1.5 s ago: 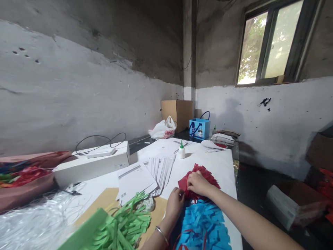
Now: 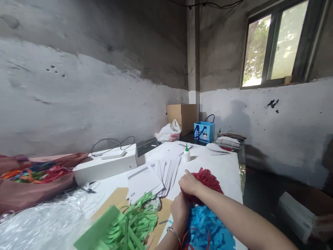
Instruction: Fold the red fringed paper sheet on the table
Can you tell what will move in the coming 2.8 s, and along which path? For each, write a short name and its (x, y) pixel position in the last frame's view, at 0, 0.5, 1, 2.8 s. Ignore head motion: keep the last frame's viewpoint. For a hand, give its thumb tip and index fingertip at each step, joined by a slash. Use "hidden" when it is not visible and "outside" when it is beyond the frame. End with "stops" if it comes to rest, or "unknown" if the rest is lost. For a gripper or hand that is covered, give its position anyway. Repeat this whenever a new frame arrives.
red fringed paper sheet: (200, 183) (193, 171) (198, 144) hidden
left hand: (188, 197)/(184, 197) (187, 194)/(184, 195) (175, 179)/(172, 178) unknown
right hand: (180, 189)/(181, 185) (188, 152)/(190, 149) (201, 132)/(204, 130) unknown

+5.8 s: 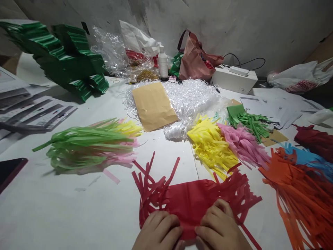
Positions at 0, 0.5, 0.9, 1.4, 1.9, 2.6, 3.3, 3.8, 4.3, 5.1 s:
red fringed paper sheet: (188, 203) (187, 203) (187, 201) (185, 197) (184, 199) (191, 200) (197, 203) (198, 199) (198, 200) (186, 203)
right hand: (198, 228)/(199, 234) (204, 225)/(193, 226) (203, 199)/(198, 210) (197, 187)/(197, 198) (196, 184)/(198, 197) (199, 220)/(203, 224) (225, 210)/(224, 210) (233, 219)/(232, 203) (273, 225)/(263, 210) (197, 203)/(191, 197)

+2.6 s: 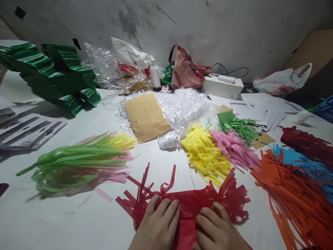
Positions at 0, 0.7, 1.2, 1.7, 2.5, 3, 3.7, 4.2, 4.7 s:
red fringed paper sheet: (187, 212) (193, 214) (194, 210) (195, 211) (183, 216) (183, 215) (179, 211) (180, 208) (183, 209)
left hand: (176, 215)/(180, 209) (174, 219)/(180, 211) (174, 218)/(181, 211) (173, 220)/(180, 210) (173, 217)/(179, 214) (164, 205)/(168, 212) (163, 196)/(165, 203) (172, 205)/(172, 215) (165, 201)/(169, 208)
right hand: (196, 232)/(200, 237) (220, 219)/(221, 219) (230, 228)/(228, 210) (267, 229)/(257, 215) (194, 214)/(187, 209) (200, 197)/(197, 204) (188, 200)/(187, 206) (191, 203)/(188, 210) (200, 195)/(195, 199)

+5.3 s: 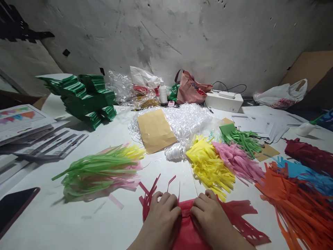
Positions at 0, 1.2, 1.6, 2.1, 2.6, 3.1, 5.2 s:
red fringed paper sheet: (186, 221) (189, 219) (189, 220) (190, 221) (190, 223) (185, 226) outside
left hand: (178, 214)/(179, 221) (174, 207)/(176, 214) (185, 216)/(182, 222) (176, 211)/(181, 217) (188, 211)/(183, 218) (182, 211)/(180, 217) outside
right hand: (192, 207)/(195, 219) (201, 209)/(199, 217) (197, 216)/(196, 223) (202, 212)/(197, 212) (196, 208)/(195, 216) (187, 215)/(189, 216) outside

